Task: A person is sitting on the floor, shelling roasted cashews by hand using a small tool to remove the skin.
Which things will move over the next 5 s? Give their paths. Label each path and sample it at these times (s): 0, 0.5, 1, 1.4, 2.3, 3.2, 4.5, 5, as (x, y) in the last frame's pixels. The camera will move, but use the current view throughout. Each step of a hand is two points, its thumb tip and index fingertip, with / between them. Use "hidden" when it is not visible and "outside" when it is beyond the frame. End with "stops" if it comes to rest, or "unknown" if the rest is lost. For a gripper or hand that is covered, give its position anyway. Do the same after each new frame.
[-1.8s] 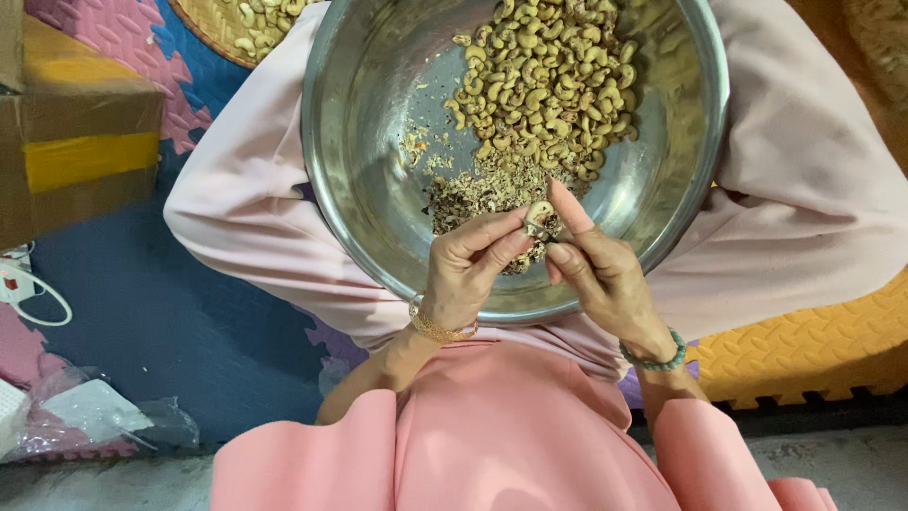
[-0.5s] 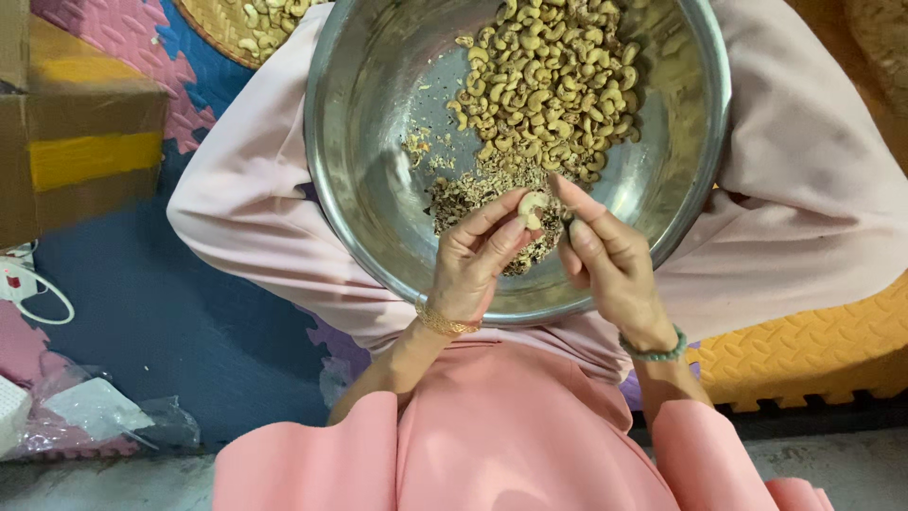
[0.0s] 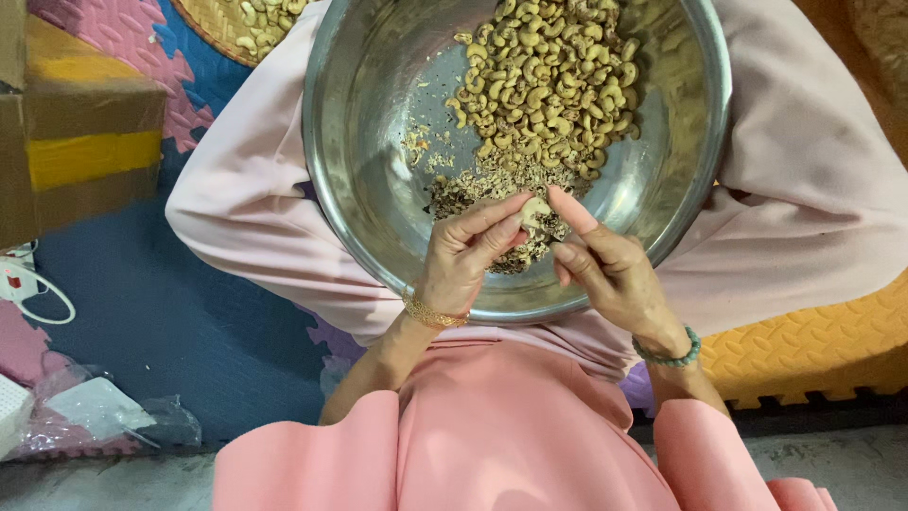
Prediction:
pale cashew nut: (533, 210) (533, 212) (530, 218) (527, 219) (527, 214) (530, 209) (535, 211) (546, 226)
right hand: (564, 246)/(557, 192) (565, 249)/(556, 202) (563, 245)/(549, 204) (558, 238)/(545, 208) (561, 240)/(545, 201) (555, 233)/(550, 190) (566, 235)/(553, 193) (565, 241)/(545, 205)

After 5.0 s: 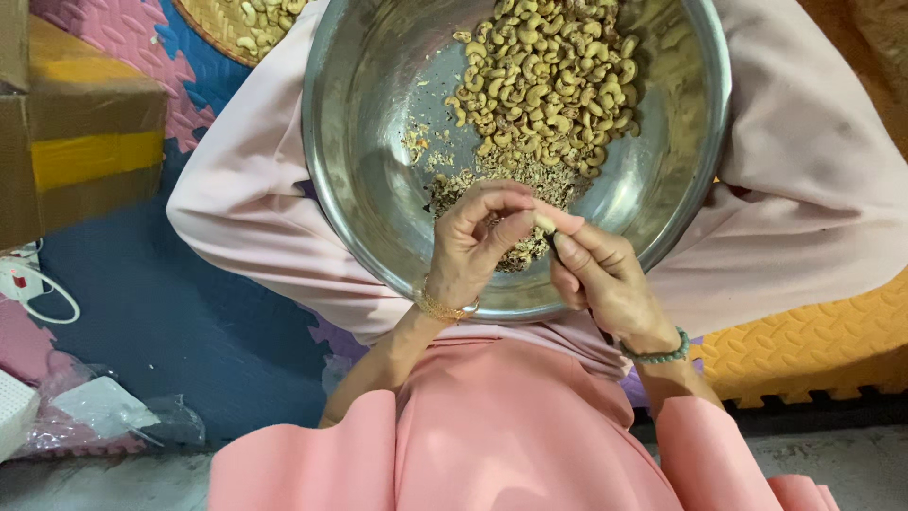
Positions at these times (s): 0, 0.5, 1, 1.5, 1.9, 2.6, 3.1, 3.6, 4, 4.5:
pale cashew nut: (543, 223) (546, 206) (541, 208) (542, 216) (548, 210) (553, 207) (555, 209) (553, 212) (544, 214) (546, 208)
small dark-handled peeling knife: (553, 241) (575, 233) (562, 239) (559, 234) (557, 238) (563, 237) (562, 236) (562, 235) (562, 224) (557, 228)
right hand: (563, 238)/(543, 202) (586, 237)/(585, 172) (569, 250)/(566, 192) (560, 245)/(555, 192) (567, 247)/(568, 183) (575, 241)/(577, 175) (568, 240)/(570, 179) (569, 243)/(566, 185) (569, 237)/(562, 189) (567, 238)/(565, 181)

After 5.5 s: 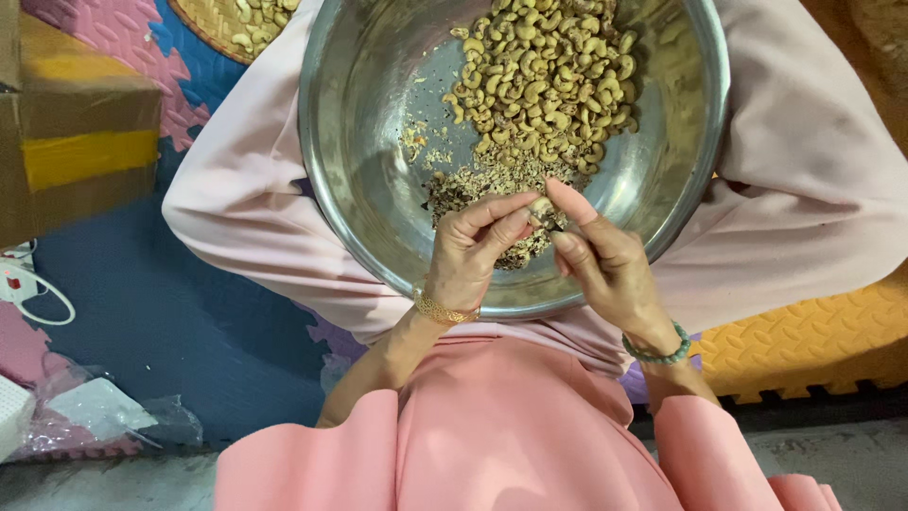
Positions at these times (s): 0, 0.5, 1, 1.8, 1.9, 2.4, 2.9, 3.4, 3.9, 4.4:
left hand: (525, 216)/(533, 192) (520, 215)/(527, 189) (521, 206)/(528, 180) (532, 223)/(533, 195) (534, 222)/(529, 195) (532, 222)/(527, 194) (531, 232)/(525, 206) (528, 219)/(534, 191) (512, 199)/(537, 177) (525, 222)/(538, 175)

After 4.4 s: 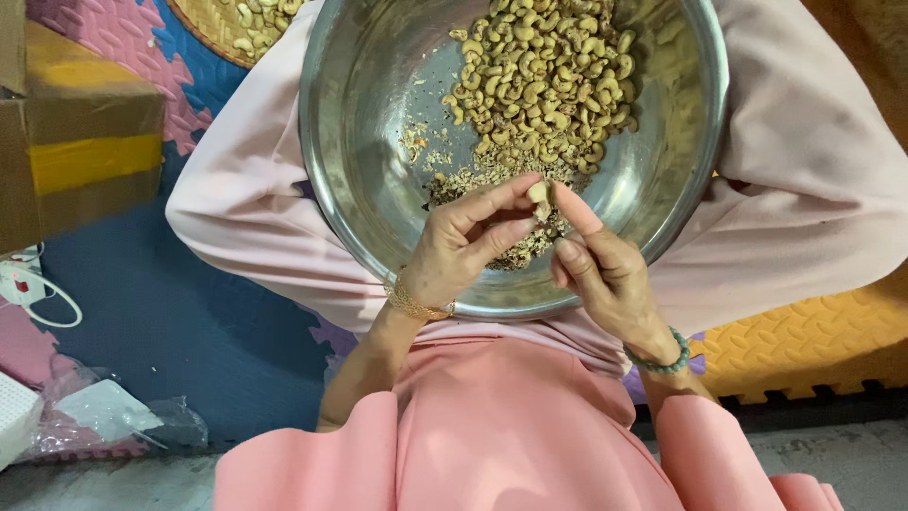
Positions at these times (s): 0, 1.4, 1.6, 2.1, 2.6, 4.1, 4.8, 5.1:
pale cashew nut: (539, 199) (537, 210) (538, 219) (535, 215) (536, 218) (536, 219) (529, 215) (531, 205)
small dark-handled peeling knife: (558, 234) (554, 239) (558, 236) (555, 242) (553, 245) (548, 251) (553, 240) (558, 239)
left hand: (522, 223)/(535, 176) (529, 242)/(535, 186) (527, 247)/(537, 195) (521, 243)/(531, 195) (520, 243)/(534, 196) (527, 243)/(528, 190) (522, 232)/(532, 189) (516, 223)/(532, 179)
right hand: (560, 243)/(557, 189) (556, 246)/(546, 194) (558, 245)/(547, 200) (561, 250)/(549, 203) (567, 253)/(551, 208) (553, 260)/(547, 206) (558, 246)/(542, 204) (573, 248)/(555, 203)

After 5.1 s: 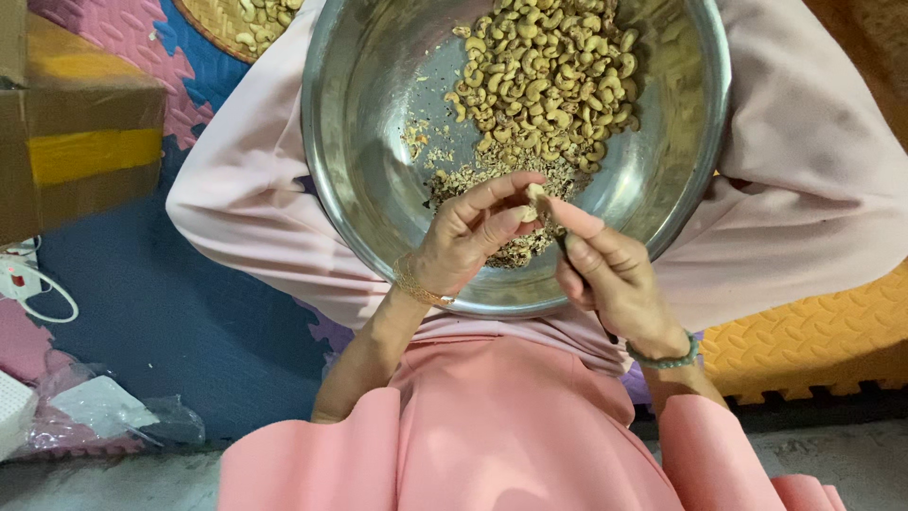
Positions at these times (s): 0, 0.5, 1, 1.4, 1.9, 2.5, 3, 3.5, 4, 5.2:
pale cashew nut: (533, 202) (529, 212) (526, 213) (525, 214) (526, 199) (538, 208) (535, 215) (544, 227) (538, 222) (537, 223)
left hand: (519, 219)/(535, 176) (520, 230)/(519, 187) (521, 232)/(518, 191) (519, 231)/(519, 188) (503, 210)/(522, 173) (520, 232)/(529, 189) (518, 228)/(526, 193) (526, 227)/(540, 202) stops
right hand: (575, 244)/(558, 200) (561, 255)/(546, 204) (554, 251)/(540, 207) (555, 248)/(540, 207) (581, 236)/(562, 193) (581, 241)/(569, 189) (576, 253)/(560, 201) (572, 257)/(557, 200) (569, 243)/(561, 193) (562, 250)/(555, 202)

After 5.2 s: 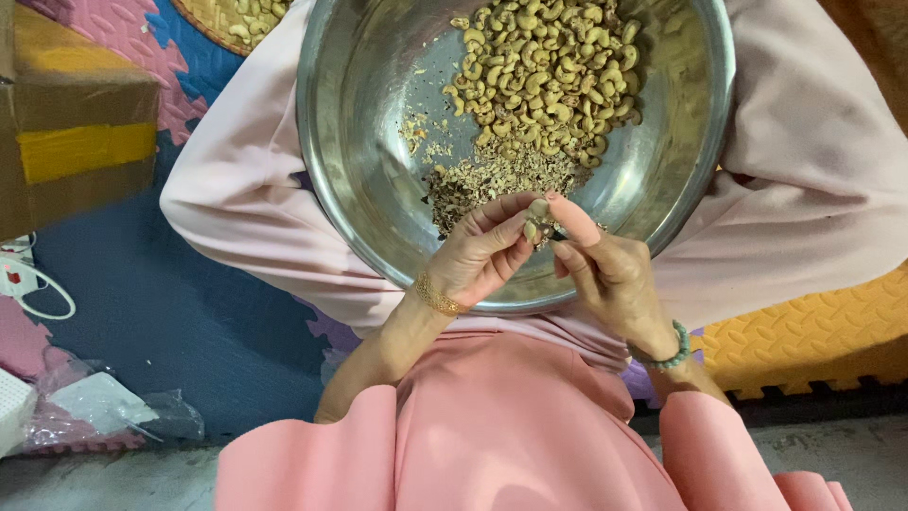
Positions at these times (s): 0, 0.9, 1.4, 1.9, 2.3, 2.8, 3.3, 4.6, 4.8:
pale cashew nut: (536, 219) (542, 213) (540, 206) (555, 208) (545, 220) (553, 213) (555, 211) (562, 218) (560, 217)
small dark-handled peeling knife: (555, 237) (560, 227) (596, 213) (598, 223) (578, 238) (626, 221) (572, 239) stops
right hand: (562, 246)/(555, 198) (567, 238)/(560, 187) (603, 227)/(596, 180) (556, 230)/(566, 197) (562, 226)/(552, 210) (591, 227)/(578, 224) (577, 254)/(577, 194) stops

